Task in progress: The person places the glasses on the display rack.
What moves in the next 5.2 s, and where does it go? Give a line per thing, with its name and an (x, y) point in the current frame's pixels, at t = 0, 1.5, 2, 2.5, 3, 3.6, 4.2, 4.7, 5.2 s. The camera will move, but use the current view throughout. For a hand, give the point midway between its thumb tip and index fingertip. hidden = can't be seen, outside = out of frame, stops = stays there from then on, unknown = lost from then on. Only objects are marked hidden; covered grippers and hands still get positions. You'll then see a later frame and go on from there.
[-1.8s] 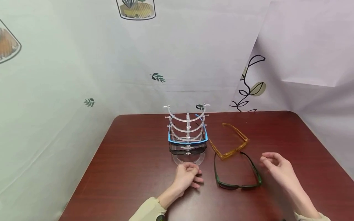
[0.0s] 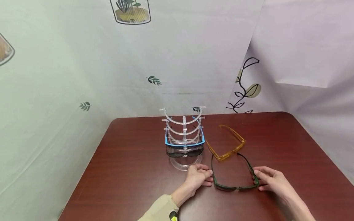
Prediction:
green-framed sunglasses: (237, 187) (238, 190) (240, 192) (242, 194) (245, 196) (246, 197) (244, 199) (241, 201) (235, 201)
left hand: (210, 173) (213, 176) (214, 178) (215, 180) (217, 181) (216, 181) (214, 182) (210, 182) (203, 181)
right hand: (253, 173) (253, 176) (255, 177) (258, 178) (261, 179) (262, 179) (261, 178) (260, 178) (255, 178)

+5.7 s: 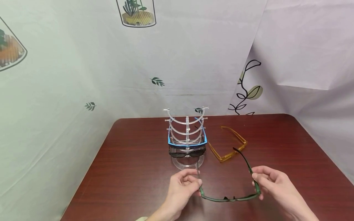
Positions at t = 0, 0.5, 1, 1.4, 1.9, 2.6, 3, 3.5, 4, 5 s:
green-framed sunglasses: (230, 200) (223, 196) (216, 193) (210, 186) (203, 176) (198, 165) (195, 158) (193, 151) (190, 145) (188, 138)
left hand: (199, 179) (192, 177) (185, 174) (179, 169) (173, 160) (169, 150) (167, 145) (166, 138) (164, 133) (163, 126)
right hand: (252, 177) (244, 174) (237, 170) (230, 164) (223, 153) (217, 144) (214, 140) (211, 135) (209, 129) (205, 124)

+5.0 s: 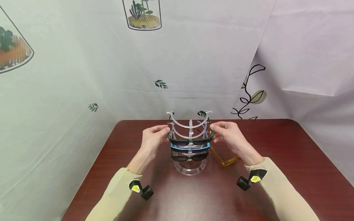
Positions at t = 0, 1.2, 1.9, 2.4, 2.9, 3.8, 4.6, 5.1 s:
left hand: (166, 129) (166, 128) (166, 128) (165, 129) (153, 139) (199, 173) (214, 166) (215, 163)
right hand: (208, 128) (207, 128) (207, 128) (208, 129) (219, 133) (253, 141) stops

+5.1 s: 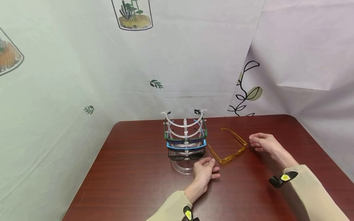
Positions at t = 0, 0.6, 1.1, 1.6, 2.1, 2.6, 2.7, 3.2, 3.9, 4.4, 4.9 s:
amber translucent glasses: (233, 155) (233, 155) (233, 155) (233, 155) (234, 156) (235, 158) (237, 158) (241, 161) (248, 163) (252, 165) (255, 165)
left hand: (212, 161) (214, 159) (214, 158) (216, 157) (217, 156) (217, 157) (218, 157) (220, 159) (224, 160) (227, 159) (228, 157)
right hand: (250, 139) (244, 139) (242, 139) (241, 140) (241, 140) (243, 143) (245, 143) (251, 146) (260, 150) (264, 152) (270, 151)

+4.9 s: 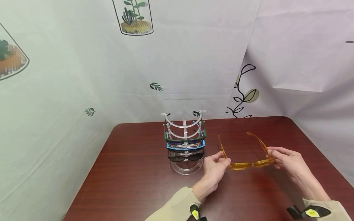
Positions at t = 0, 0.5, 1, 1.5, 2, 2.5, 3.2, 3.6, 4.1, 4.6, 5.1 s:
amber translucent glasses: (252, 165) (253, 163) (253, 160) (251, 155) (244, 150) (231, 144) (211, 137) (201, 132) (194, 128) (190, 125) (187, 124)
left hand: (227, 157) (226, 154) (225, 149) (221, 143) (212, 138) (200, 133) (181, 131) (172, 126) (166, 123) (164, 120) (162, 120)
right hand: (267, 151) (271, 149) (274, 146) (273, 139) (265, 136) (252, 130) (231, 122) (220, 118) (212, 116) (209, 115) (206, 116)

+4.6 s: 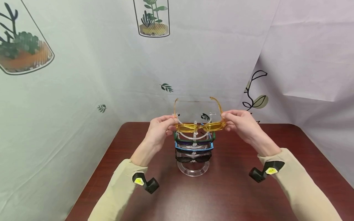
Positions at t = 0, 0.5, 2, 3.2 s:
right hand: (220, 117) (217, 118) (214, 123) (214, 123)

